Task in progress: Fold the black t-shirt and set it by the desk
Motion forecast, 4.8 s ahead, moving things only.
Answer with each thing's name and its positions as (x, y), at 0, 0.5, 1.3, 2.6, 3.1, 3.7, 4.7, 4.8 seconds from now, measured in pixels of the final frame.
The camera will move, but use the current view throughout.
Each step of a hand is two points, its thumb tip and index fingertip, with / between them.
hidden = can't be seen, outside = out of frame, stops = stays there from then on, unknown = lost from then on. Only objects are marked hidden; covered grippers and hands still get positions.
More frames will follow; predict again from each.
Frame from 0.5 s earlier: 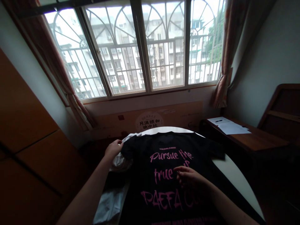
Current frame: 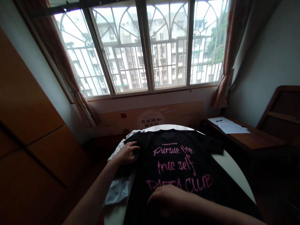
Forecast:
left hand: (135, 155)/(140, 148) (133, 142)/(135, 140) (122, 142)/(124, 145) (129, 134)/(127, 133) (172, 170)/(172, 158) (186, 202)/(187, 182) (184, 205)/(187, 184) (184, 205)/(187, 184)
right hand: (156, 213)/(146, 207) outside unknown

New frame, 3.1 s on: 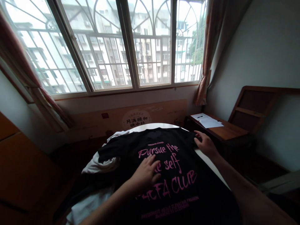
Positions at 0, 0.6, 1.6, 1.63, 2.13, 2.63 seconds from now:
left hand: (158, 174)/(158, 161) (172, 207)/(173, 183) (171, 210)/(174, 186) stops
right hand: (195, 139)/(194, 133) (199, 136)/(199, 138) unknown

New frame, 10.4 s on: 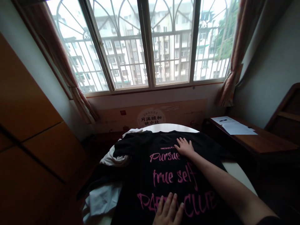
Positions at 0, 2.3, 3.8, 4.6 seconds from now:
left hand: (179, 224)/(185, 207) (192, 168)/(188, 158) (193, 153)/(190, 147) (192, 154)/(187, 148)
right hand: (174, 146)/(177, 140) (229, 144)/(225, 141) (198, 139)/(194, 135) (218, 159)/(213, 146)

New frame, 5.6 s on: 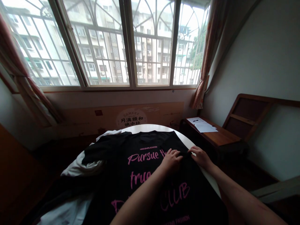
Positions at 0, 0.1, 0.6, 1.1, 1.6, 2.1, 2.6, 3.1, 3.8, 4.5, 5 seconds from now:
black t-shirt with pink lettering: (151, 187) (151, 187) (150, 187) (151, 189) (151, 191) (153, 193) (153, 192) (153, 192) (154, 190) (151, 184) (152, 186)
left hand: (182, 164)/(184, 158) (185, 163)/(186, 160) (185, 159)/(185, 160) (180, 158)/(181, 157) (178, 156)/(173, 149) (179, 157)/(173, 149) (180, 159)/(178, 152) (180, 159)/(178, 152) (180, 159)/(178, 151) (173, 161)/(177, 159) (100, 142)/(104, 141)
right hand: (192, 153)/(188, 154) (192, 154)/(188, 154) (192, 156)/(186, 154) (174, 144)/(170, 138) (175, 135)/(172, 133) (174, 134)/(173, 135) (163, 140)/(160, 139) (162, 136)/(162, 131) (169, 128)/(168, 122) (185, 153)/(185, 145) (182, 166)/(178, 156)

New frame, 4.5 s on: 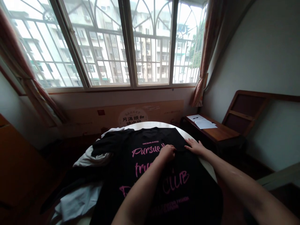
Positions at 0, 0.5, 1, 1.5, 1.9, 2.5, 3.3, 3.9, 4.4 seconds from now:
left hand: (173, 152)/(176, 151) (107, 136)/(110, 135) (93, 150)/(91, 148) (99, 142)/(97, 142) (98, 139)/(96, 134) (101, 136)/(99, 140) (120, 124)/(122, 126) (118, 153)/(118, 144) (113, 157)/(118, 147)
right hand: (184, 146)/(184, 139) (182, 157)/(178, 148) (142, 154)/(139, 144) (116, 160)/(110, 155) (101, 159)/(96, 150) (96, 158)/(98, 156) (128, 128)/(120, 132) (136, 129)/(128, 129) (139, 140)/(136, 139)

